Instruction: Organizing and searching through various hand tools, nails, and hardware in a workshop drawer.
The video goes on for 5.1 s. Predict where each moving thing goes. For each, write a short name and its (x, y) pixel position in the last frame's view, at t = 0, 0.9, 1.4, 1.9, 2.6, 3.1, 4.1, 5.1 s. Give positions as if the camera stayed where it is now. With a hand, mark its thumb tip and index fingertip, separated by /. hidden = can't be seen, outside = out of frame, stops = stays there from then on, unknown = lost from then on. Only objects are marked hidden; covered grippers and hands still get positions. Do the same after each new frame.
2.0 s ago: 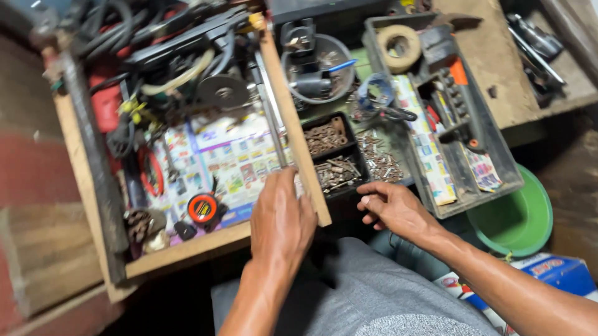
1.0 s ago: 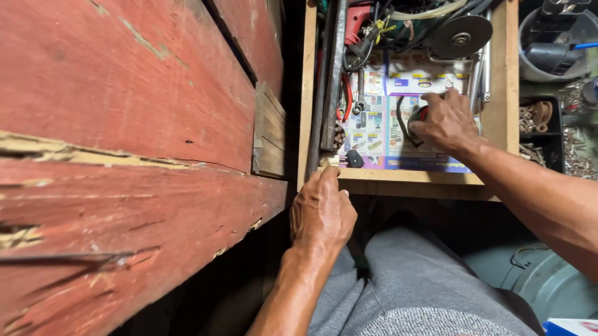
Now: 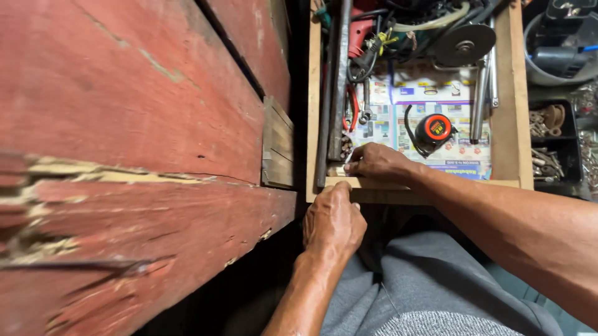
black plug adapter: (399, 176) (484, 193) hidden hidden hidden hidden hidden hidden
small white plug: (338, 170) (461, 166) outside hidden hidden hidden hidden hidden
silver wrenches: (364, 105) (364, 105) (364, 105) (364, 105) (364, 105) (369, 104) (315, 130) (327, 139)
left hand: (352, 202)/(348, 189) (495, 155)/(468, 149) outside (452, 160)/(425, 156) (350, 194)/(346, 184) (339, 194)/(335, 183) (335, 129)/(343, 133) (344, 140)/(352, 150)
right hand: (346, 169)/(352, 166) (514, 161)/(482, 165) outside outside (367, 126)/(368, 115) (378, 135)/(378, 126) (357, 128)/(352, 125) (360, 133)/(349, 119)

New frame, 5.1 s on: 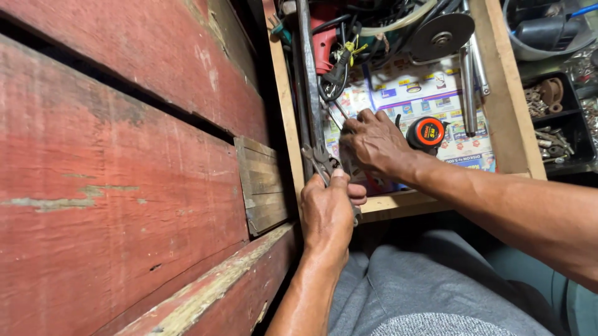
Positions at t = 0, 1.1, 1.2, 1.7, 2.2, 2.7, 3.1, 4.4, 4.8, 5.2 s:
silver wrenches: (320, 164) (333, 162) (331, 163) (330, 156) (314, 147) (323, 158) (375, 128) (518, 108) (566, 117) outside
red-handled pliers: hidden (368, 140) (370, 138) (376, 171) (352, 198) (362, 216) (408, 199) hidden hidden outside
thin dark hex key: (336, 112) (336, 112) (336, 112) (336, 112) (350, 135) (361, 153) (437, 148) hidden hidden hidden
left hand: (340, 170)/(351, 178) (352, 170)/(361, 179) (352, 172)/(361, 179) (365, 136)/(368, 157) (333, 148)/(346, 163) (346, 162)/(357, 187) (412, 111)/(430, 141) outside/(557, 108) outside outside
right hand: (355, 149)/(340, 135) (376, 165)/(388, 144) (379, 162)/(386, 145) (368, 171)/(364, 168) (344, 126)/(341, 97) (377, 165)/(374, 153) (423, 166)/(414, 150) outside/(585, 120) outside outside

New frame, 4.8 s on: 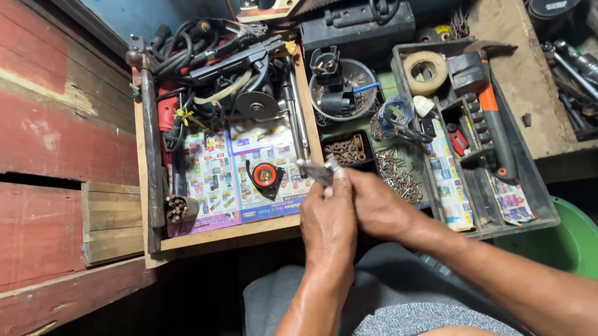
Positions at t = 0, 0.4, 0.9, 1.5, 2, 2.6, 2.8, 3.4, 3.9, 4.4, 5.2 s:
silver wrenches: (320, 171) (511, 76) outside outside outside outside (503, 72) (294, 140) (285, 140) (278, 142) (288, 147)
red-handled pliers: hidden (522, 124) outside outside outside outside (528, 123) (311, 160) (298, 164) (290, 174) (302, 167)
left hand: (337, 170)/(337, 177) (358, 166)/(364, 177) (340, 195)/(341, 201) (327, 200)/(329, 209) (313, 210)/(316, 219) (310, 228)/(314, 234) (313, 227)/(316, 233) (226, 236)/(228, 233) (203, 235)/(208, 235) (192, 231)/(198, 230) (131, 242)/(100, 222)
right hand: (330, 190)/(330, 188) (517, 77)/(500, 86) outside outside (588, 61)/(585, 67) outside (488, 83)/(481, 90) (279, 153)/(277, 155) (265, 161)/(281, 136) (247, 163)/(260, 142) (160, 238)/(153, 200)

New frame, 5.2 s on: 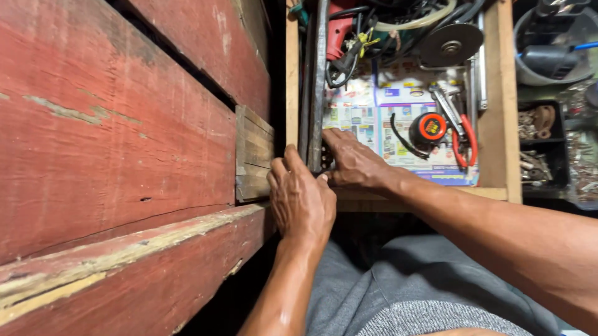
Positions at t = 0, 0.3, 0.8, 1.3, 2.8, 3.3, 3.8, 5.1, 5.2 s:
cylindrical holder of rusty bits: (327, 155) (339, 152) (525, 111) (549, 113) (548, 121) stops
orange and grey claw hammer: hidden hidden hidden hidden outside outside (521, 139) (398, 155) (397, 164)
ball-peen hammer with dark handle: (319, 79) (319, 79) (319, 79) (319, 79) (319, 79) (319, 79) (319, 79) (331, 54) (325, 50)
left hand: (320, 178)/(289, 148) (312, 169)/(302, 147) (312, 169)/(301, 143) (328, 180)/(294, 149) (535, 207)/(513, 176) (507, 227)/(479, 201) (425, 212)/(400, 191) (327, 152)/(309, 128) (328, 150)/(308, 128)
right hand: (324, 180)/(322, 137) (336, 170)/(338, 136) (498, 122)/(536, 97) (522, 125)/(565, 105) outside outside (486, 158)/(481, 138) (394, 154)/(395, 132) (387, 144)/(388, 123)

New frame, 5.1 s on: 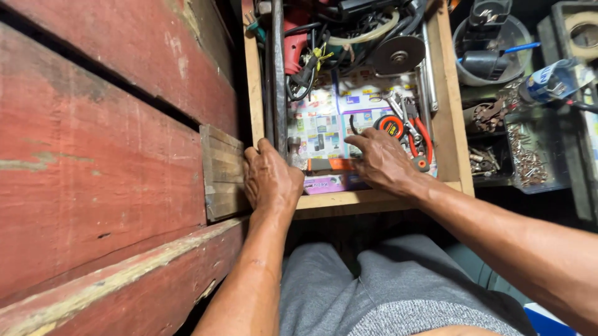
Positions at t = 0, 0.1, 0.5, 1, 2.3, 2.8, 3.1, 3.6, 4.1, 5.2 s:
ball-peen hammer with dark handle: (278, 70) (271, 67) (266, 65) (367, 119) (328, 173) stops
long black-handled hammer with pale head: (268, 89) (268, 89) (268, 89) (268, 89) (281, 118) (253, 119) (254, 115) (241, 104) (244, 100) outside
left hand: (283, 166)/(263, 144) (284, 164)/(262, 144) (277, 132)/(261, 109) (287, 209)/(276, 196) (281, 193)/(271, 177) (278, 193)/(275, 181) (275, 193)/(269, 177) (269, 174)/(258, 155) (280, 181)/(269, 164) (261, 18)/(256, 17)
right hand: (349, 161)/(348, 139) (340, 152)/(339, 132) (255, 98)/(255, 96) (434, 148)/(434, 125) (310, 162)/(306, 144) (271, 159)/(273, 139) (265, 150)/(267, 134) (254, 129)/(255, 118) (262, 138)/(265, 128) (404, 119)/(399, 105)

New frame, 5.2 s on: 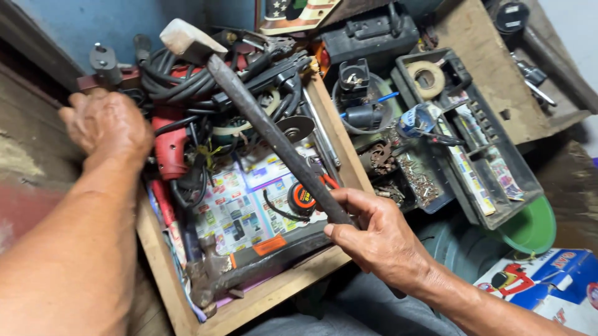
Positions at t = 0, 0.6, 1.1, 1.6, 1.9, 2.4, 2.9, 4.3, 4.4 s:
long black-handled hammer with pale head: (271, 135) (267, 143) (224, 192) (151, 212) (129, 191) (151, 199) (167, 229) stops
black plastic socket with wires: (126, 86) (104, 83) (79, 191) outside outside outside (165, 284) (418, 193) (414, 193)
left hand: (130, 113)/(123, 112) (95, 113)/(104, 104) (61, 237)/(70, 223) outside outside outside outside (282, 273)/(261, 263) (285, 273)/(263, 263)
right hand: (328, 231)/(317, 209) (325, 240)/(314, 213) (264, 261)/(253, 251) (157, 254)/(165, 253) (147, 244)/(154, 242) (184, 241)/(198, 246) (203, 255)/(199, 254) (411, 206)/(420, 177) (407, 211)/(414, 180)

